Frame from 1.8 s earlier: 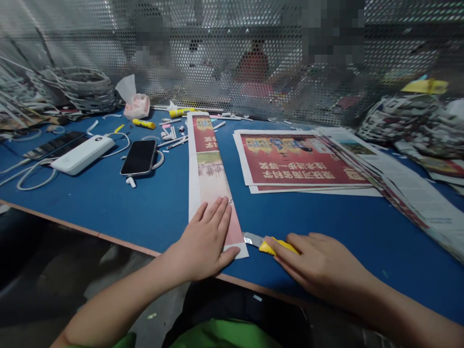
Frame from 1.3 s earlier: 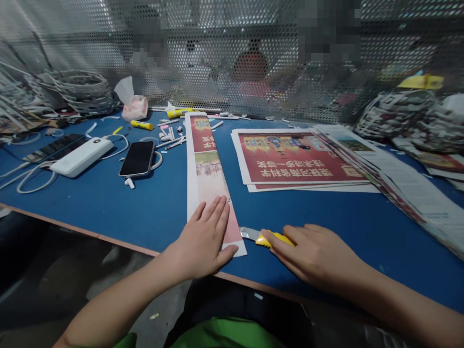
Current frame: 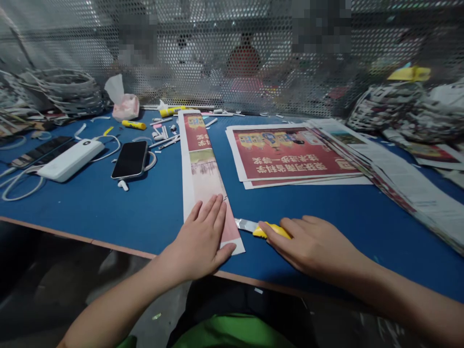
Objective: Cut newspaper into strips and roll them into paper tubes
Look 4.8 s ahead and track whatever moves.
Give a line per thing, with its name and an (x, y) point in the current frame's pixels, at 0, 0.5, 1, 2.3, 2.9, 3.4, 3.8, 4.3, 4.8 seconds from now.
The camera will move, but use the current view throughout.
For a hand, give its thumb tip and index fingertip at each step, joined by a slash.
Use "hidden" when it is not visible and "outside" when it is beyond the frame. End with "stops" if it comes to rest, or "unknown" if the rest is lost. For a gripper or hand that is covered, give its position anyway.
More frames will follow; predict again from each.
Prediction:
yellow utility knife: (268, 230) (264, 224) (260, 213) (255, 199) (254, 196) (250, 189) (248, 186) (245, 177) (244, 180)
right hand: (281, 237)/(265, 228) (274, 230)/(260, 221) (265, 221)/(256, 210) (263, 205)/(251, 196) (259, 202)/(251, 195) (253, 195)/(249, 189) (251, 191)/(248, 185) (247, 183)/(244, 178) (246, 185)/(244, 181)

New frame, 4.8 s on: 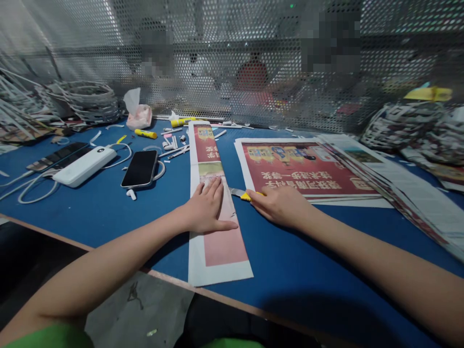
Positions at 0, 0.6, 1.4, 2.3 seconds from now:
yellow utility knife: (252, 196) (250, 199) (245, 189) (253, 190)
left hand: (238, 223)/(226, 185) (235, 205)/(225, 171) (235, 205)/(224, 171) (212, 171)/(201, 158)
right hand: (254, 202)/(252, 196) (254, 204)/(249, 197) (249, 194)/(247, 188) (256, 196)/(254, 190)

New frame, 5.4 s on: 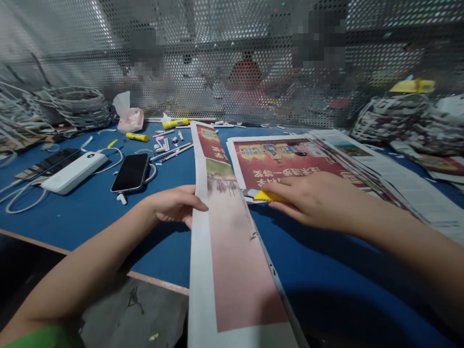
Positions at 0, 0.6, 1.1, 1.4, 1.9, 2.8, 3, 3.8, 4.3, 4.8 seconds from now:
yellow utility knife: (270, 196) (259, 220) (257, 223) (259, 219) (258, 217) (255, 212) (254, 209) (248, 196) stops
folded newspaper strip with white margin: (221, 196) (216, 213) (210, 220) stops
left hand: (208, 208)/(222, 199) (208, 200)/(197, 167) (220, 207)/(218, 195) (236, 232)/(228, 188) (235, 233)/(226, 187) unknown
right hand: (271, 204)/(269, 198) (263, 225)/(258, 213) (260, 228)/(258, 219) (259, 223)/(256, 213) (258, 221)/(258, 216) (254, 216)/(257, 211) (252, 213)/(256, 209) (247, 199)/(250, 195) (245, 197)/(247, 190) (248, 198)/(251, 194)

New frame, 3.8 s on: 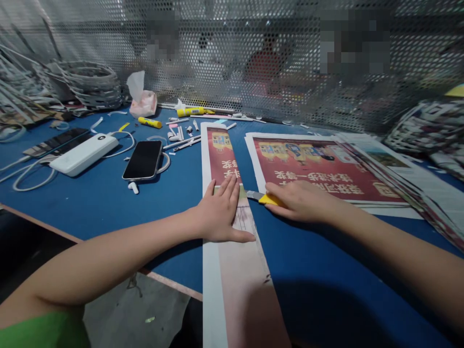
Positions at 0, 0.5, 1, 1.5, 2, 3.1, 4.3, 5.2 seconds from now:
yellow utility knife: (270, 200) (268, 196) (270, 198) (270, 197) (262, 185) (251, 159) (283, 173) (281, 177)
folded newspaper strip with white margin: (226, 217) (226, 217) (226, 217) (226, 217) (226, 217) (226, 217) (236, 223) (239, 224)
right hand: (269, 204)/(272, 198) (267, 200)/(268, 192) (270, 202)/(273, 198) (270, 201)/(272, 194) (262, 190)/(264, 183) (248, 161)/(252, 158) (278, 175)/(273, 161) (279, 179)/(272, 165)

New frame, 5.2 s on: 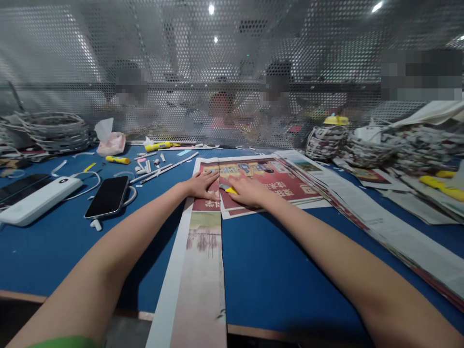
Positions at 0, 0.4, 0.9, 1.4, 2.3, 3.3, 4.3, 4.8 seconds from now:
yellow utility knife: (232, 190) (233, 189) (231, 186) (229, 179) (231, 179) (227, 158) (268, 177) (268, 177)
right hand: (229, 192)/(225, 182) (230, 191)/(225, 183) (228, 187)/(226, 180) (227, 181)/(229, 176) (227, 180)/(230, 176) (228, 160)/(231, 154) (229, 208)/(225, 192) (219, 225)/(212, 207)

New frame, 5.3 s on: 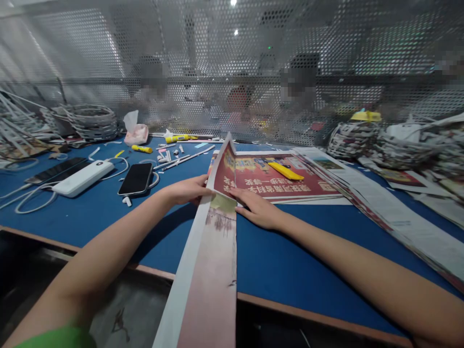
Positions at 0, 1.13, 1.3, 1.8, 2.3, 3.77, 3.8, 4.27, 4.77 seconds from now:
yellow utility knife: (285, 171) (285, 171) (285, 171) (285, 171) (285, 171) (285, 171) (285, 171) (274, 166) (244, 175)
folded newspaper strip with white margin: (217, 217) (221, 188) (235, 187) (328, 204) (396, 216) (379, 205) stops
folded newspaper strip with red masthead: hidden (214, 259) (214, 259) (218, 240) (214, 236) (228, 225) (228, 225) (226, 224) (231, 219)
left hand: (217, 194)/(224, 181) (204, 169)/(198, 154) (215, 175)/(204, 155) (225, 184)/(218, 170) (217, 189)/(211, 176) (211, 178)/(205, 170) (212, 179)/(207, 171) (209, 173)/(207, 172) (208, 173)/(208, 172)
right hand: (235, 208)/(227, 192) (245, 229)/(234, 209) (272, 224)/(261, 204) unknown

